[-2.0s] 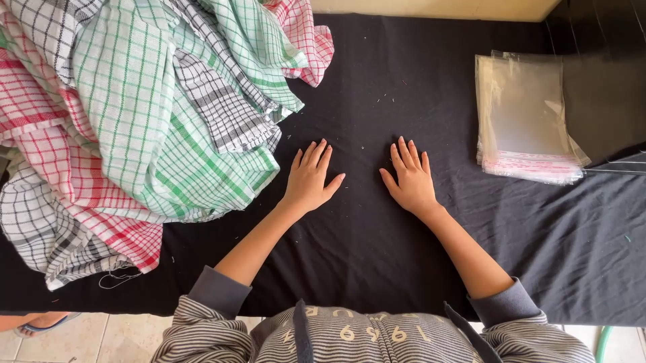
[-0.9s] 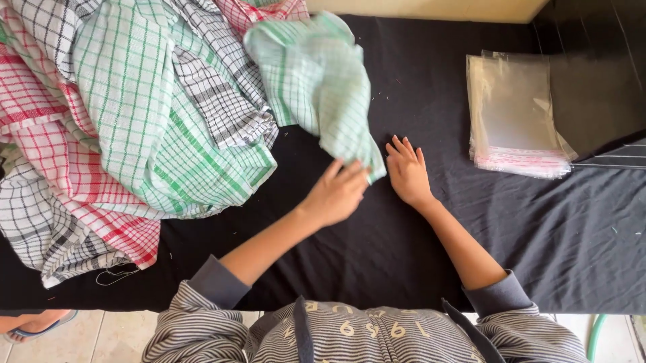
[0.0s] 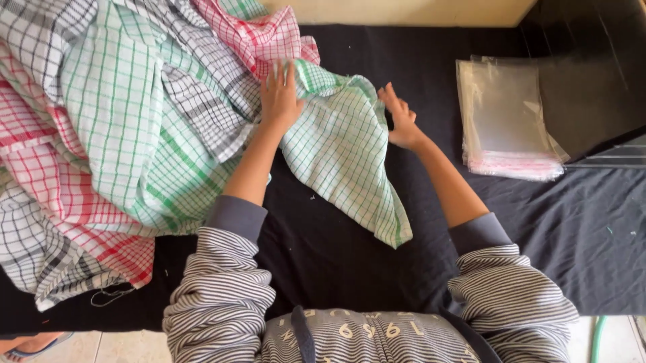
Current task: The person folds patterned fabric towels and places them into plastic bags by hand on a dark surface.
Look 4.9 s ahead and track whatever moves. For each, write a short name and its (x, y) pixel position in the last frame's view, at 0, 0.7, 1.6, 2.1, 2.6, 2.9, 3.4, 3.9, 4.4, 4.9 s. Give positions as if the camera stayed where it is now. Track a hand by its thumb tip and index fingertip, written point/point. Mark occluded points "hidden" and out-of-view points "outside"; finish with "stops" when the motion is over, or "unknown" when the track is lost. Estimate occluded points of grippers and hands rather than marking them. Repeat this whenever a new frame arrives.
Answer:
green and white checked towel: (341, 146) (361, 121) (368, 142) (368, 138) (362, 158) (352, 181) (352, 178) (350, 173) (348, 177) (346, 180)
left hand: (305, 99)/(290, 59) (284, 85)/(270, 69) (266, 101)/(248, 91) (332, 161)/(319, 134) (295, 190)/(288, 183) (287, 240)/(279, 230) (280, 107)/(285, 89) (244, 77)/(244, 79) stops
right hand: (370, 133)/(388, 82) (426, 88)/(441, 68) (470, 246)/(480, 244) (489, 227)/(488, 231) (487, 256)/(495, 254) (435, 156)/(432, 152) (389, 108)/(398, 105) (437, 83)/(446, 83) (418, 108)/(411, 80) (383, 146)/(377, 129)

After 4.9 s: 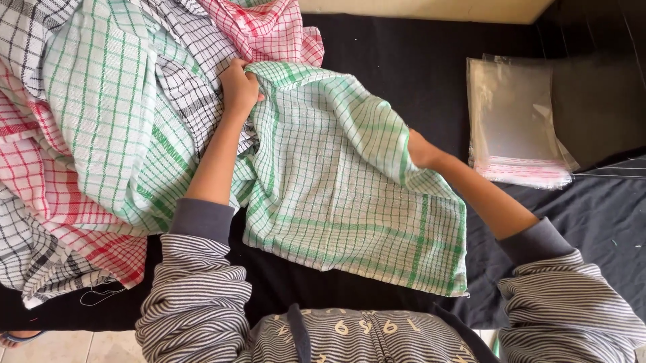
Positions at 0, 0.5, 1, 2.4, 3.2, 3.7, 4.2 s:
green and white checked towel: (351, 179) (355, 166) (345, 170) (363, 140) (363, 179) (364, 156) (359, 151)
left hand: (247, 72)/(250, 65) (246, 68)/(250, 66) (245, 68)/(239, 61) (278, 207)/(281, 200) (220, 267)/(234, 263) (249, 144)/(241, 128) (216, 145)/(220, 132)
right hand: (391, 145)/(385, 127) (424, 127)/(427, 129) (389, 171)/(380, 161) (421, 248)/(422, 219) (506, 279)/(485, 266) (487, 167)/(488, 158) (475, 176)/(482, 174)

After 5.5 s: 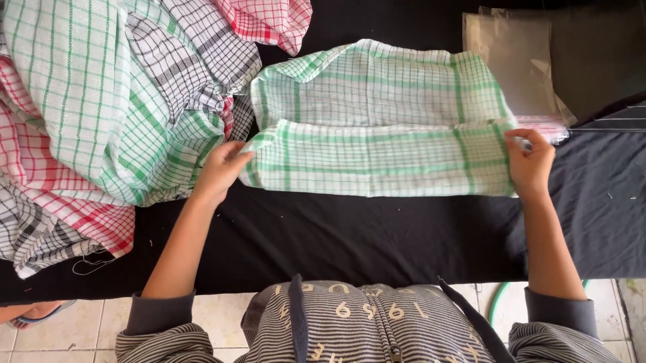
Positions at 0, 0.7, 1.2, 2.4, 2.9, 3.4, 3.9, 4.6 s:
green and white checked towel: (376, 126) (378, 127) (380, 128) (379, 126) (380, 126) (383, 121) (381, 121) (376, 148)
left hand: (253, 152)/(256, 151) (224, 140)/(240, 156) (275, 148)/(265, 144) (321, 156)/(314, 151) (291, 155)/(292, 129) (328, 80)/(313, 53) (279, 48)/(284, 45) (251, 167)/(267, 159)
right hand: (509, 140)/(506, 140) (517, 153)/(523, 156) (499, 138)/(519, 138) (466, 148)/(467, 139) (448, 156)/(451, 130) (472, 55)/(463, 34) (487, 70)/(493, 67) (513, 171)/(495, 172)

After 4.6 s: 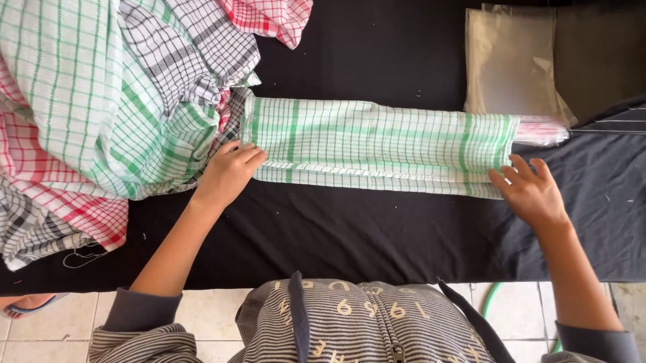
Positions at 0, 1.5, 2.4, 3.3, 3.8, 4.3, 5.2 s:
green and white checked towel: (376, 146) (373, 146) (399, 149) (427, 152) (430, 153) (432, 155) (419, 160)
left hand: (248, 163)/(264, 155) (268, 124)/(244, 105) (310, 138)/(301, 136) (379, 179)/(383, 146) (379, 181)/(390, 145) (367, 152)/(366, 130) (377, 155)/(382, 121)
right hand: (513, 173)/(495, 173) (454, 143)/(470, 117) (361, 114)/(345, 104) (427, 128)/(448, 96) (394, 148)/(404, 124) (399, 128)/(405, 106) (415, 124)/(391, 115)

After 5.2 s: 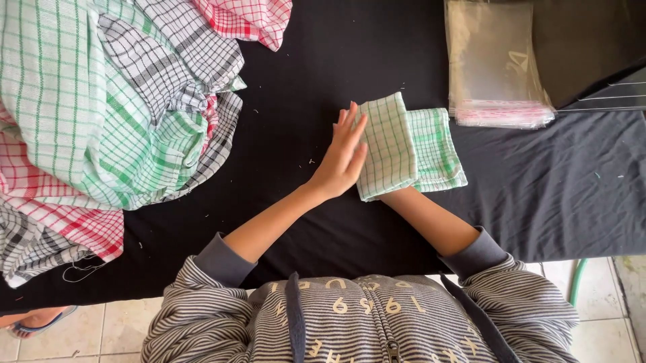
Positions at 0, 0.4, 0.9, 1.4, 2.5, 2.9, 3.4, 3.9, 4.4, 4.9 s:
green and white checked towel: (406, 148) (400, 146) (403, 151) (403, 153) (334, 158) (335, 164) (336, 160) (340, 166) (339, 127) (342, 132)
left hand: (364, 146)/(366, 113) (385, 154)/(381, 121) (391, 191)/(382, 136) (375, 154)/(361, 134) (351, 190)/(347, 154) (352, 192)/(345, 157) (330, 184)/(336, 160) (320, 148)/(296, 132) (335, 89)/(317, 72) (335, 104)/(325, 78)
right hand: (400, 114)/(377, 107) (412, 105)/(379, 114) (357, 148)/(367, 120) (367, 138)/(386, 118) (333, 118)/(322, 121) (338, 120)/(331, 127) (324, 185)/(328, 148) (359, 165)/(364, 129) (346, 142)/(356, 101) (383, 115)/(386, 97)

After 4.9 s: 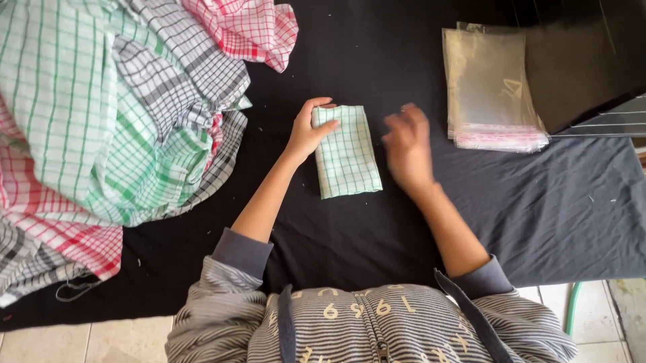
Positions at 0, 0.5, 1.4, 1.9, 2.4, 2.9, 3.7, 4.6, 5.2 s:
green and white checked towel: (346, 151) (344, 151) (344, 151) (344, 151) (340, 148) (416, 108) (368, 150) (363, 151) (358, 155)
clear plastic bag: (490, 89) (487, 85) (352, 86) (330, 89) (313, 61) (309, 70) (305, 61) (312, 66) (316, 57)
left hand: (340, 124)/(330, 99) (372, 160)/(366, 129) (338, 116)/(340, 98) (345, 117)/(339, 101) (329, 99)/(324, 81) (318, 98)/(314, 79) (317, 92)/(322, 92) (337, 97)/(331, 107) (344, 116)/(338, 78)
right hand: (386, 135)/(389, 119) (469, 119)/(472, 121) (381, 139)/(375, 133) (379, 138)/(398, 124) (334, 145)/(343, 138) (443, 92)/(427, 93) (369, 134)/(367, 134) (364, 129)/(362, 132) (356, 130)/(361, 134)

